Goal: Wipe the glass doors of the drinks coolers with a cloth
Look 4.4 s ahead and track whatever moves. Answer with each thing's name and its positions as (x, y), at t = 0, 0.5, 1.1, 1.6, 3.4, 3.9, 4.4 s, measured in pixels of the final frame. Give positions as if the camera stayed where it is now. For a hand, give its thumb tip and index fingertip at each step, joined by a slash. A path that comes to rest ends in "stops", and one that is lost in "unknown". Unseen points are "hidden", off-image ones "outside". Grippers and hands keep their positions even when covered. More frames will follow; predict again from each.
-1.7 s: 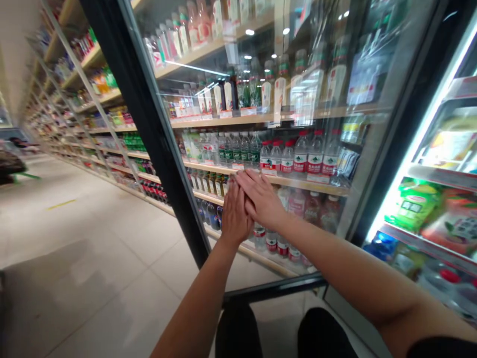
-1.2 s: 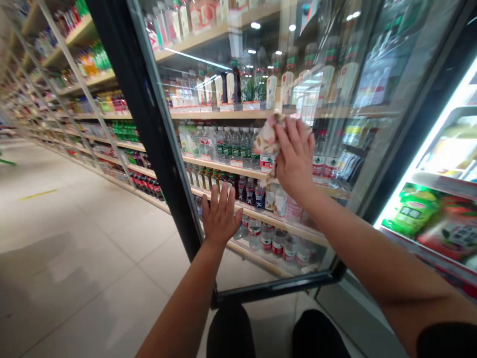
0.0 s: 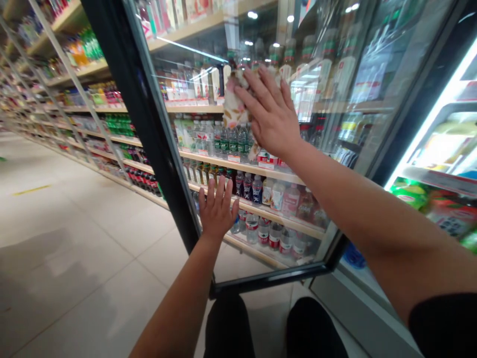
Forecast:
patterned beige cloth: (247, 97) (304, 90) (323, 117) (342, 148) (349, 175) (335, 204) (323, 229)
left hand: (236, 200)/(230, 181) (236, 199)/(230, 181) (236, 178)/(229, 155) stops
right hand: (254, 122)/(233, 91) (303, 106)/(302, 70) (318, 135)/(325, 106) (339, 162)/(347, 136) (345, 178)/(353, 166) unknown

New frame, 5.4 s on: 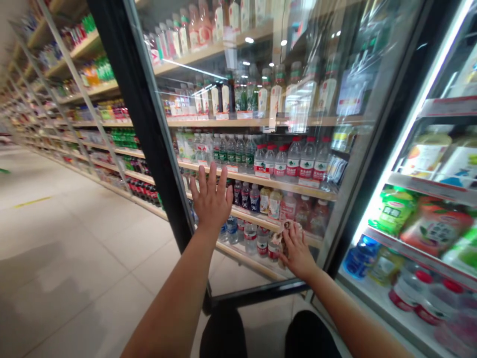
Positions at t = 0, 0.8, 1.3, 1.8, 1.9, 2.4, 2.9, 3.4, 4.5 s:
patterned beige cloth: (287, 239) (290, 234) (294, 213) (283, 199) (286, 193) (280, 167) (270, 155) (261, 156) (265, 157)
right hand: (278, 249)/(280, 229) (299, 228)/(294, 224) (297, 218)/(282, 208) (287, 205)/(281, 193) (287, 200)/(282, 186) (277, 181)/(273, 162) (270, 163)/(259, 144) (258, 168)/(240, 155) (263, 173)/(250, 160)

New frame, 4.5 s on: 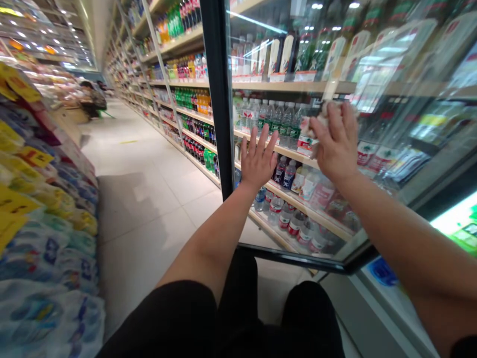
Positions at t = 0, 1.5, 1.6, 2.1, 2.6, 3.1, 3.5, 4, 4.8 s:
patterned beige cloth: (322, 125) (305, 182) (306, 180) (316, 176) (313, 171) (325, 170) (315, 180) (311, 164) (319, 137)
left hand: (274, 155)/(274, 134) (273, 154)/(276, 133) (273, 154)/(276, 130) (269, 175)/(271, 158) stops
right hand: (314, 143)/(302, 127) (305, 184)/(296, 172) (306, 182)/(295, 170) (315, 182)/(306, 169) (310, 178)/(301, 166) (325, 176)/(317, 162) (316, 185)/(307, 180) (301, 172)/(298, 168) (309, 153)/(300, 146)

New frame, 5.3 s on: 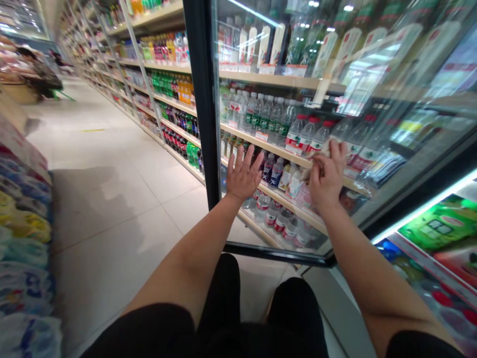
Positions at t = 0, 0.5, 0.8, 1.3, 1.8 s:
patterned beige cloth: (323, 159) (323, 172) (358, 167) (395, 177) (349, 153)
right hand: (318, 166)/(310, 161) (323, 175)/(317, 170) (352, 170)/(352, 158) (406, 173)/(415, 168) (337, 162)/(346, 141)

